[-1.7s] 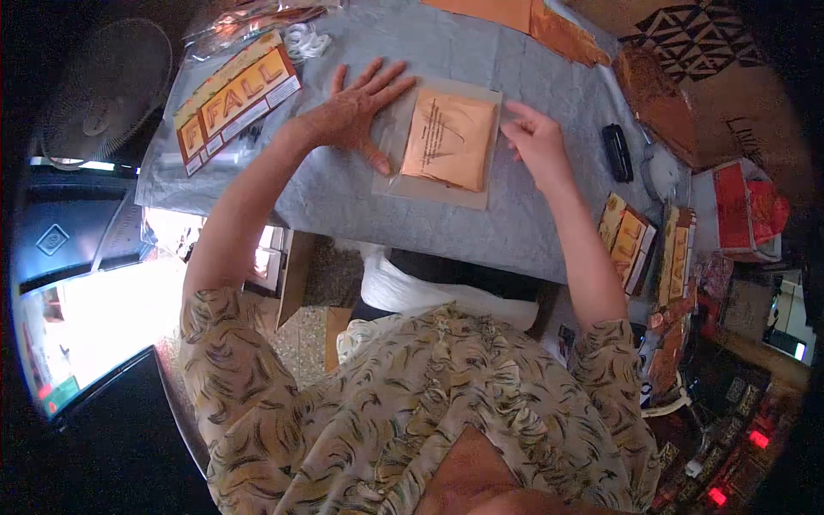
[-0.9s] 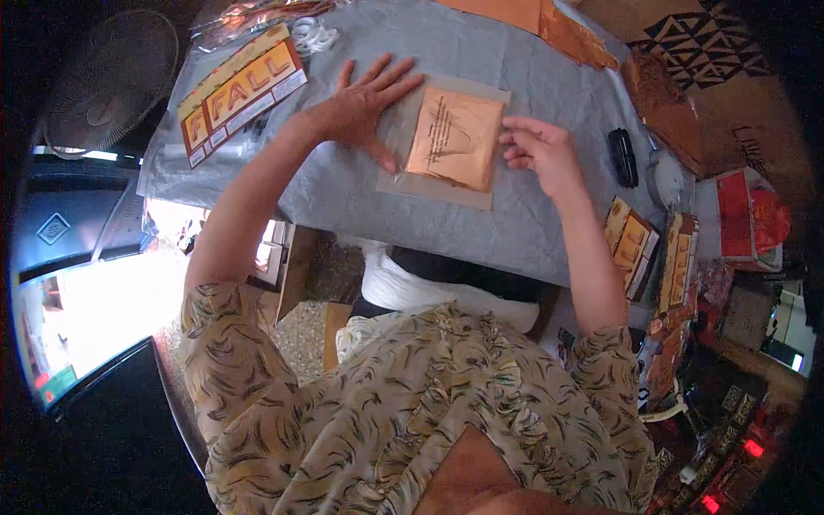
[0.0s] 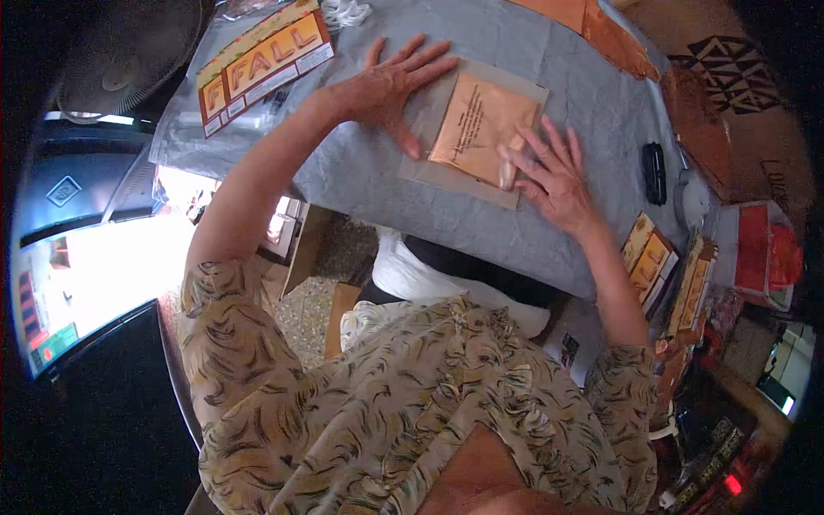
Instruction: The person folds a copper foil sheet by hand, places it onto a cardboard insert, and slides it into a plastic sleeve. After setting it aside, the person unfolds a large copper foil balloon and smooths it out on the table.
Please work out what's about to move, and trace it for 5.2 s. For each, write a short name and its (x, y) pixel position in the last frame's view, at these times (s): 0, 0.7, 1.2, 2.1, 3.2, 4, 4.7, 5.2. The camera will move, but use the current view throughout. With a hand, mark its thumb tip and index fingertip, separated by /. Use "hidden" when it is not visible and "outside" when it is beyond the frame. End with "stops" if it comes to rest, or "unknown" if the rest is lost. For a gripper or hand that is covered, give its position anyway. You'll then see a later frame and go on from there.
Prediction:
clear plastic sleeve with folded copper foil: (482, 131) (469, 132) (466, 131) (464, 124) (469, 125) (471, 128) (471, 128) (473, 149)
right hand: (521, 181)/(508, 151) (511, 177)/(485, 150) (505, 169)/(477, 145) (528, 178)/(519, 139) (691, 194)/(695, 190) (683, 183)/(684, 174) (695, 182)/(699, 175) (562, 221)/(572, 199)

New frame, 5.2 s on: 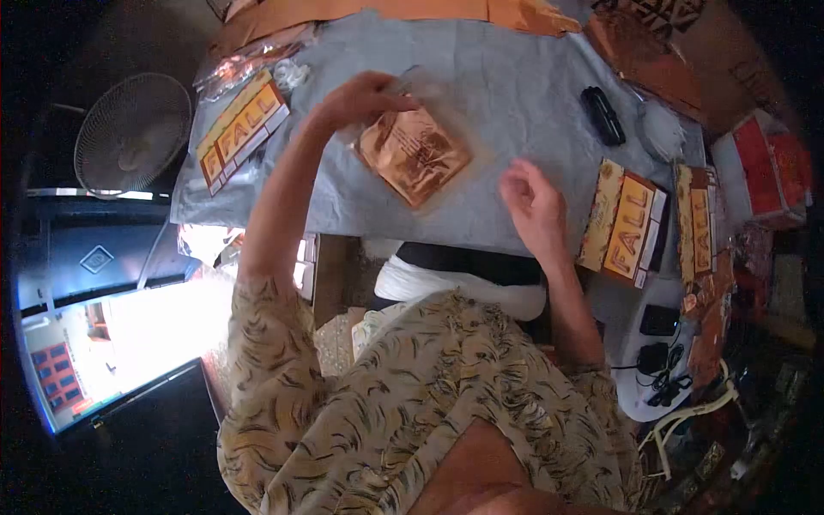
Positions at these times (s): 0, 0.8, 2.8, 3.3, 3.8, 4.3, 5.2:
clear plastic sleeve with folded copper foil: (415, 153) (449, 205) (442, 212) (451, 183) stops
left hand: (412, 110)/(404, 96) (377, 144)/(411, 137) (373, 142)/(394, 138) (381, 114)/(378, 97) (407, 160)/(419, 138) (409, 165)/(416, 138) (482, 287)/(501, 280)
right hand: (501, 186)/(509, 165) (526, 145)/(521, 135) (643, 242)/(624, 254) (561, 285)/(567, 272) (569, 280)/(573, 266) (591, 295)/(590, 289) (605, 287)/(603, 281)

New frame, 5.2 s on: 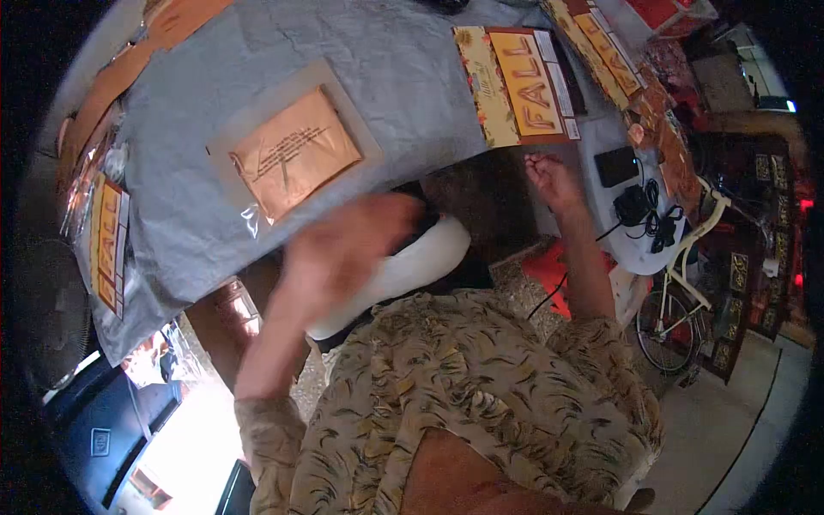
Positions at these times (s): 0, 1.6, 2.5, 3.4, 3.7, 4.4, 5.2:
clear plastic sleeve with folded copper foil: (295, 153) (295, 153) (283, 172) (297, 159) stops
left hand: (376, 243)/(393, 221) (479, 230)/(507, 210) (271, 190)/(258, 138) (212, 140)/(202, 119) (210, 142)/(211, 131) (205, 172)/(214, 138) (205, 178)/(211, 138)
right hand: (538, 163)/(532, 158) (526, 204)/(535, 190) (289, 187)/(270, 130) (310, 84)/(289, 31) (310, 84)/(282, 55) (323, 76)/(302, 75) (289, 128)/(283, 82)

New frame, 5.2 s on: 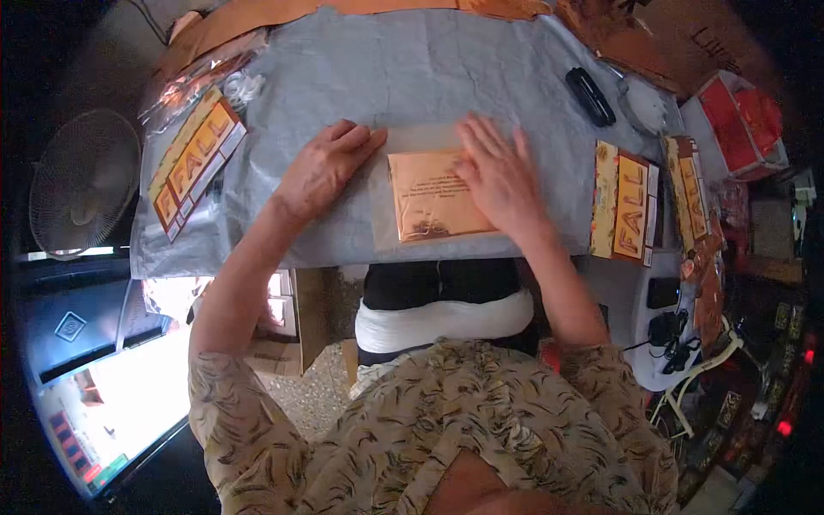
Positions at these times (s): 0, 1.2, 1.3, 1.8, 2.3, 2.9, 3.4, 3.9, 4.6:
clear plastic sleeve with folded copper foil: (442, 192) (448, 253) (414, 296) (289, 329) hidden hidden hidden hidden hidden
copper foil letter A balloon: hidden hidden hidden hidden hidden (651, 35) (633, 30) (629, 22) (620, 20)
left hand: (356, 165)/(380, 132) (365, 234)/(361, 230) (313, 314)/(325, 302) (277, 362)/(280, 361) (266, 317)/(273, 314) (363, 272)/(367, 256) (574, 29)/(573, 25) (598, 16)/(593, 11) (608, 38)/(615, 26)
right hand: (456, 165)/(465, 121) (524, 160)/(506, 148) (455, 192)/(441, 187) (377, 246)/(371, 241) (384, 251)/(371, 247) (623, 84)/(622, 68) (598, 57)/(610, 35) (605, 37)/(611, 28) (639, 26)/(635, 32)

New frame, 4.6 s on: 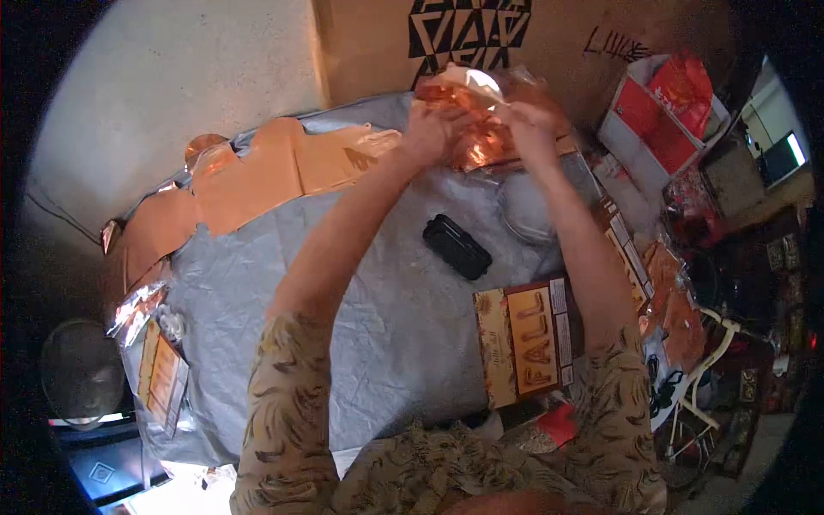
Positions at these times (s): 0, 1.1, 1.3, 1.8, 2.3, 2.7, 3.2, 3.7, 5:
copper foil letter A balloon: (474, 113) (360, 341) (378, 353) (305, 337) (269, 323) (305, 349) (326, 305) (325, 315) (334, 330)
left hand: (469, 141)/(475, 118) (314, 161)/(351, 179) (213, 282)/(258, 261) (263, 371)/(172, 328) (171, 338)/(166, 339) (214, 369)/(215, 360) (178, 335)/(179, 321) (166, 251)/(169, 247) (149, 240)/(151, 238)
right hand: (498, 107)/(498, 115) (366, 402)/(348, 397) (351, 397)/(332, 380) (198, 292)/(197, 273) (300, 454)/(293, 452) (320, 425)/(293, 385) (302, 352)/(273, 316) (208, 315)/(193, 285) (166, 227)/(170, 222)

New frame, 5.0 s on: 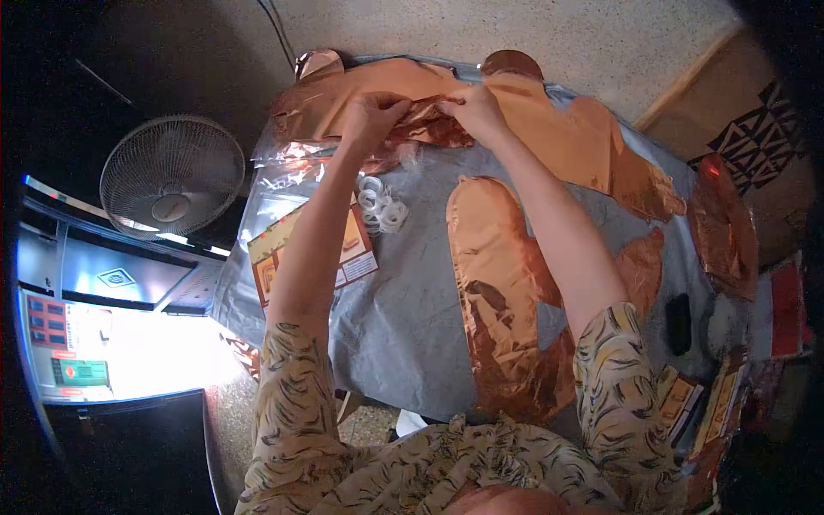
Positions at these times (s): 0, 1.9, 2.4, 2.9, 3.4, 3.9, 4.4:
copper foil letter F balloon: (380, 100) (519, 57) (563, 310) (548, 326) (537, 337) (537, 320) (552, 318)
left hand: (412, 102)/(408, 101) (348, 73)/(350, 68) (442, 189)/(445, 181) (482, 276)/(485, 248) (483, 279)/(469, 240) (534, 261)/(512, 241) (560, 222)/(568, 188)
right hand: (438, 105)/(442, 104) (708, 53)/(700, 37) (604, 414)/(608, 408) (522, 403)/(536, 363) (538, 377)/(562, 339) unknown

